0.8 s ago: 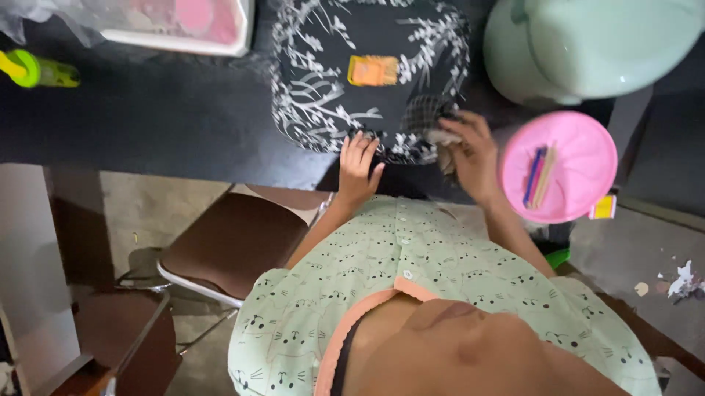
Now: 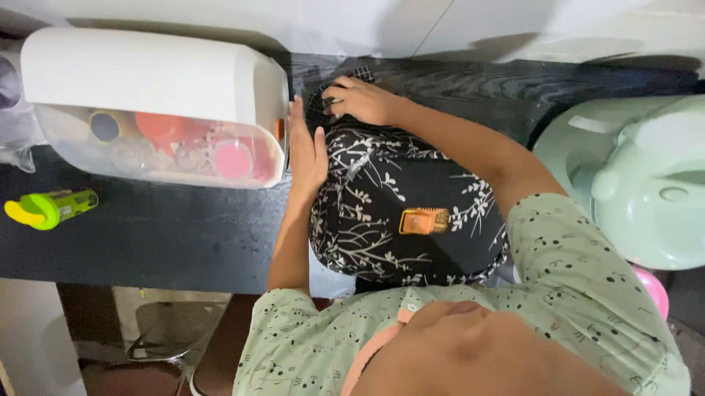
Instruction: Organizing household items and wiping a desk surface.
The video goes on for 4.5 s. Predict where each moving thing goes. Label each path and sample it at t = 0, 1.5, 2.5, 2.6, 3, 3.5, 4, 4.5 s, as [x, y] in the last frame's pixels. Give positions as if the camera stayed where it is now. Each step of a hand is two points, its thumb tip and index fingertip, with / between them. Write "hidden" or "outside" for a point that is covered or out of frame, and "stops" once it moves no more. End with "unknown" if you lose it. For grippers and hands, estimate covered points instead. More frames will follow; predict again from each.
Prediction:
black checkered cloth: [328, 99] [518, 101] [538, 138] [533, 140] [537, 105] [517, 140] [497, 238] [523, 216]
left hand: [319, 129]/[296, 99] [476, 188]/[472, 139] [458, 174]/[448, 134] [463, 173]/[454, 135] [491, 255]/[510, 237] [497, 248]/[508, 229] [492, 256]/[511, 233] [442, 272]/[461, 258]
right hand: [343, 116]/[325, 113] [490, 132]/[521, 112] [527, 152]/[542, 133] [538, 155]/[549, 129] [518, 117]/[529, 100] [510, 166]/[510, 163] [495, 242]/[504, 231] [508, 224]/[522, 202]

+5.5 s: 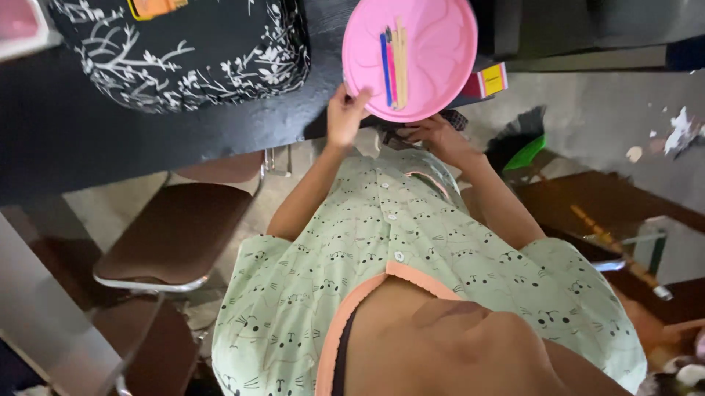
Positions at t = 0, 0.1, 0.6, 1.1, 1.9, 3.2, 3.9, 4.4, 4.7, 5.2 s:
black checkered cloth: [427, 129] [435, 127] [373, 66] [354, 29] [417, 58] [435, 127] [343, 126] [278, 171] [250, 151] [217, 142]
clear container with pink lid: [410, 55] [402, 58] [288, 124] [287, 129] [313, 115] [408, 69] [394, 48] stops
left hand: [370, 95]/[362, 85] [357, 96]/[356, 92] [280, 184]/[280, 176] [284, 191]/[281, 181] [302, 175]/[300, 165] [377, 109]/[372, 100] [308, 189]/[278, 187] [257, 209]/[227, 207] [237, 211]/[208, 207] [206, 212]/[177, 211]
right hand: [424, 149]/[406, 142] [439, 148]/[418, 139] [368, 85]/[347, 72] [329, 36]/[312, 10] [415, 71]/[412, 44] [444, 145]/[432, 138] [338, 134]/[318, 115] [290, 164]/[268, 163] [258, 151]/[237, 142] [231, 148]/[211, 140]

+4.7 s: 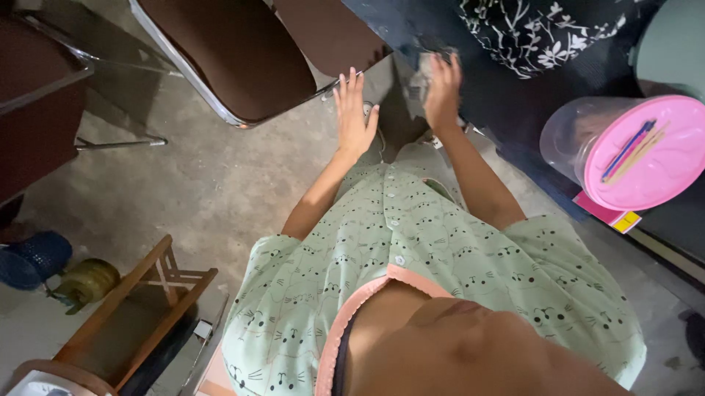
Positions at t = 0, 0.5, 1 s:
black checkered cloth: [430, 72] [433, 35] outside
left hand: [375, 105]/[358, 74] [354, 76]/[333, 43] [345, 56]/[318, 24]
right hand: [432, 79]/[435, 54] [434, 53]/[433, 27] outside

